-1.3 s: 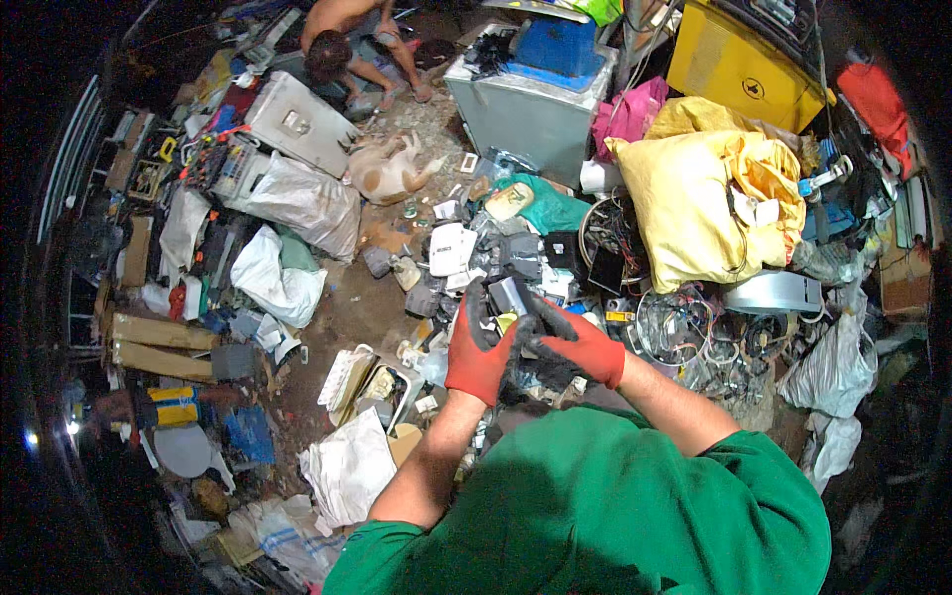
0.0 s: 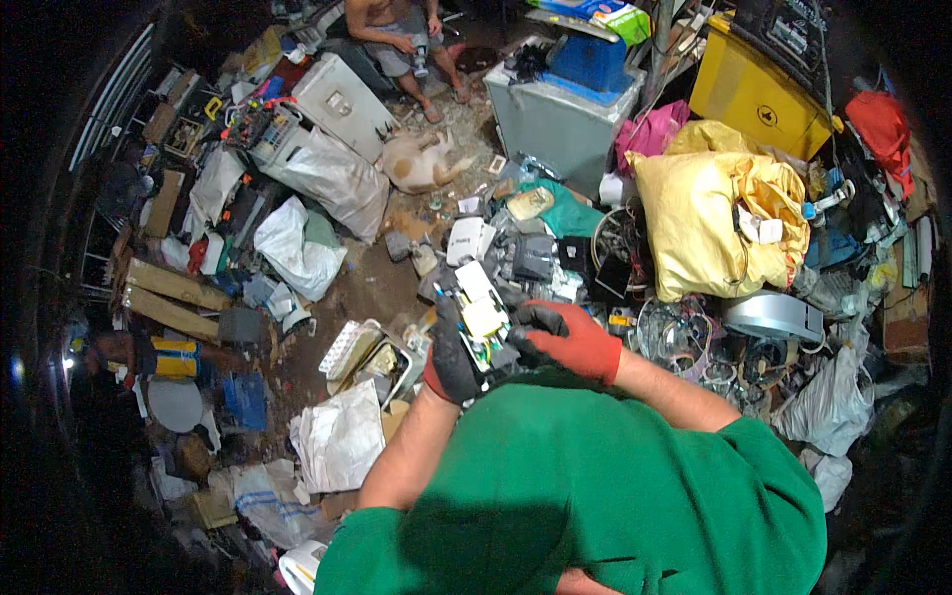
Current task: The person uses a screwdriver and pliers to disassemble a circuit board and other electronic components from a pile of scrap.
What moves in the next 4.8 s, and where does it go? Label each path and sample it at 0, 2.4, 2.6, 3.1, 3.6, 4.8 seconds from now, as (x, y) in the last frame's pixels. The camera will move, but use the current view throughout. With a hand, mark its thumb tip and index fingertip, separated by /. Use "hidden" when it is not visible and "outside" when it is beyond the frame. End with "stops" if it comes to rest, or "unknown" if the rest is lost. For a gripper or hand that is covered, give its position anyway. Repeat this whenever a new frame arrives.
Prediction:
circuit board in black plastic casing: (480, 315) (437, 316) (438, 334) (460, 344) (456, 315) (452, 339)
left hand: (437, 295)/(496, 275) (393, 289)/(442, 266) (385, 301)/(438, 277) (412, 301)/(478, 296) (401, 334)/(438, 303) (461, 367)/(414, 318)
right hand: (526, 340)/(516, 313) (487, 185)/(473, 150) (477, 297)/(451, 260) (485, 280)/(471, 263) (490, 258)/(480, 266) (488, 332)/(472, 334)

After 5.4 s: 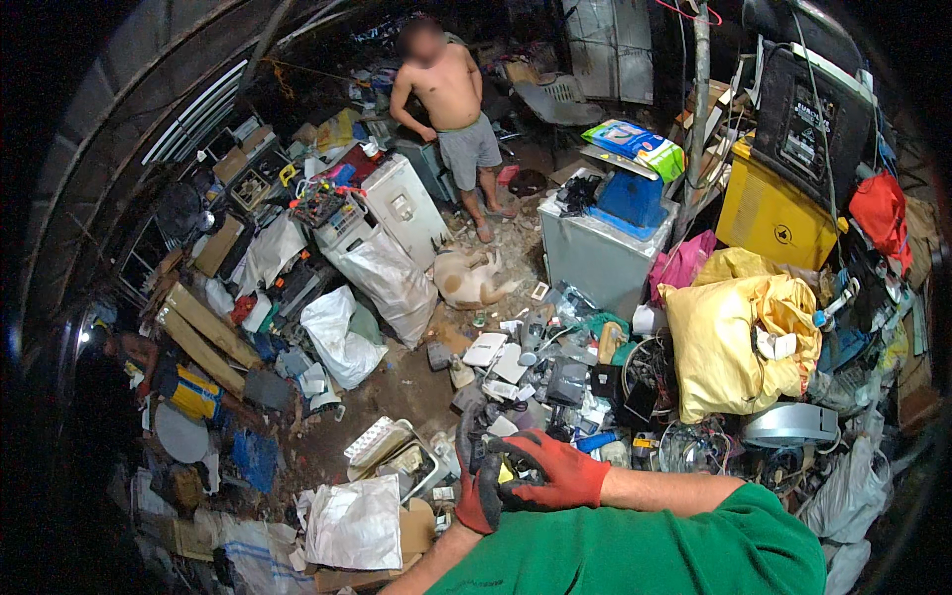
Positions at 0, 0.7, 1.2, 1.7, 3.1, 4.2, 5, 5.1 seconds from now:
circuit board in black plastic casing: (506, 470) (504, 476) (499, 464) (500, 447) (497, 490) (491, 494) (496, 481) (496, 481)
left hand: (507, 467)/(490, 428) (518, 479)/(511, 452) (497, 458)/(468, 423) (510, 460)/(471, 416) (525, 517)/(484, 465) (478, 517)/(465, 467) (503, 508)/(468, 454) (502, 505)/(471, 452)
right hand: (518, 495)/(505, 439) (517, 494)/(502, 453) (516, 484)/(495, 439) (515, 482)/(500, 429) (524, 522)/(495, 466) (508, 528)/(477, 472) (510, 528)/(491, 459) (517, 526)/(491, 455)

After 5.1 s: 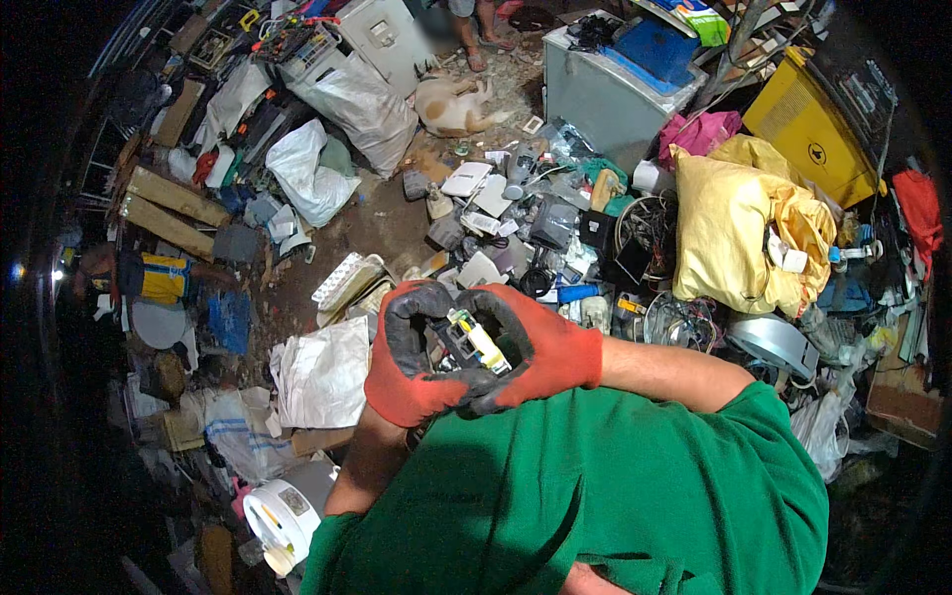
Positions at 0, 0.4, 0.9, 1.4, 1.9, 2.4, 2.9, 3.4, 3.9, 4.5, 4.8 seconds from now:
circuit board in black plastic casing: (472, 344) (476, 358) (476, 350) (466, 350) (481, 358) (480, 330) (485, 326) (494, 339) (473, 314) (439, 336) (445, 330)
left hand: (477, 377)/(439, 302) (489, 401)/(452, 319) (476, 388)/(439, 320) (465, 389)/(443, 306) (480, 393)/(454, 318) (478, 358)/(459, 292) (480, 343)/(461, 284) (493, 349)/(471, 297) (464, 319)/(453, 262) (402, 296)/(439, 281) (412, 290)/(452, 280)
right hand: (494, 405)/(466, 306) (511, 405)/(475, 311) (502, 401)/(476, 315) (498, 400)/(464, 301) (506, 404)/(482, 316) (506, 378)/(486, 283) (500, 373)/(476, 292) (502, 379)/(487, 311) (485, 360)/(477, 257) (494, 362)/(470, 283) (486, 375)/(458, 289)

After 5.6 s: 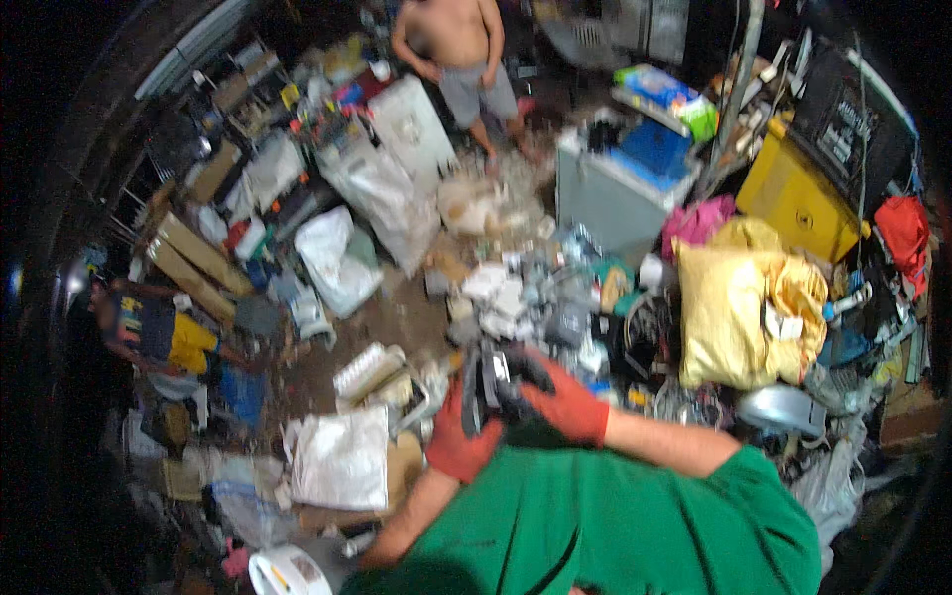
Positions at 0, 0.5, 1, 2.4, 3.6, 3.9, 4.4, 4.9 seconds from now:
circuit board in black plastic casing: (498, 381) (478, 408) (482, 414) (495, 429) (504, 398) (506, 392) (596, 386) (609, 382)
left hand: (503, 424)/(466, 370) (462, 388)/(473, 360) (471, 407)/(489, 375) (503, 452)/(475, 400) (522, 434)/(475, 376) (412, 457)/(377, 440) (537, 582)/(526, 584) (593, 593)/(591, 588)
right hand: (515, 388)/(512, 350) (515, 456)/(499, 370) (519, 451)/(498, 389) (501, 454)/(483, 415) (535, 409)/(516, 395) (507, 388)/(493, 382) (583, 383)/(574, 384) (618, 388)/(610, 384)

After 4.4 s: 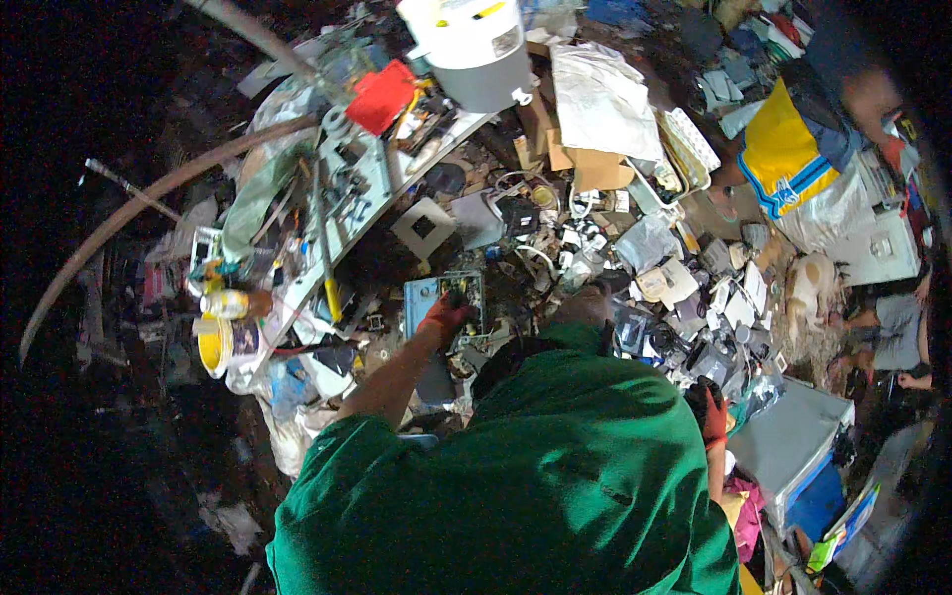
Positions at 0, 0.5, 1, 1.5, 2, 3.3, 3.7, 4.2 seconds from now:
circuit board in black plastic casing: (696, 402) (681, 411) (680, 404) (671, 382) (659, 356) (646, 347) stops
long screwdriver with wooden handle: hidden (311, 167) (311, 167) (311, 167) (311, 167) (311, 167) (311, 167) (317, 146)
left hand: (478, 308)/(471, 294) (434, 363)/(437, 360) (424, 349)/(414, 340) (300, 225)/(293, 222) (302, 200)/(298, 211) (309, 186)/(303, 193) (308, 178)/(304, 182) (313, 151)/(311, 157)
right hand: (704, 390)/(702, 379) (674, 419)/(676, 410) (664, 415)/(663, 408) (659, 395)/(657, 391) (655, 362)/(648, 363) (641, 350)/(646, 349) (651, 355)/(653, 354) (649, 359)/(653, 357)

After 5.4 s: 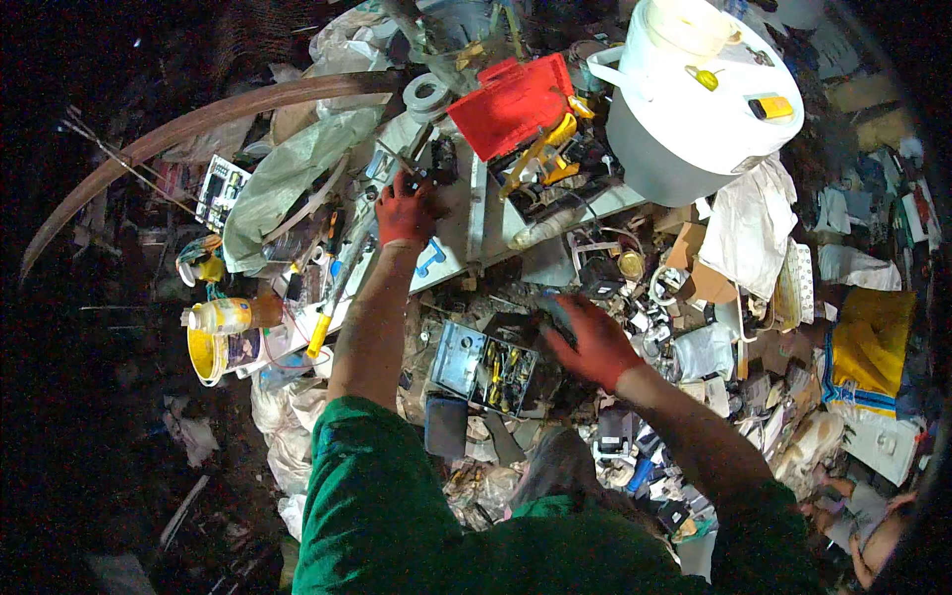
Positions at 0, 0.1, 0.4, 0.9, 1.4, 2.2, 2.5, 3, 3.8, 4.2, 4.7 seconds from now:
circuit board in black plastic casing: (555, 309) (500, 276) hidden hidden hidden hidden (691, 539) outside outside outside outside
long screwdriver with wooden handle: (412, 173) (415, 173) (427, 184) (431, 180) (526, 309) (670, 536) (675, 591) outside outside outside outside
left hand: (429, 203)/(426, 179) (422, 202)/(411, 176) (384, 218)/(379, 206) (385, 211)/(380, 205) (401, 195)/(383, 193) (717, 470)/(720, 440) (732, 529)/(735, 518) outside outside outside outside
right hand: (551, 335)/(556, 299) (507, 295)/(512, 254) (449, 223)/(452, 192) (438, 204)/(451, 178) (441, 249)/(441, 227) (660, 570)/(671, 543) outside outside outside outside outside

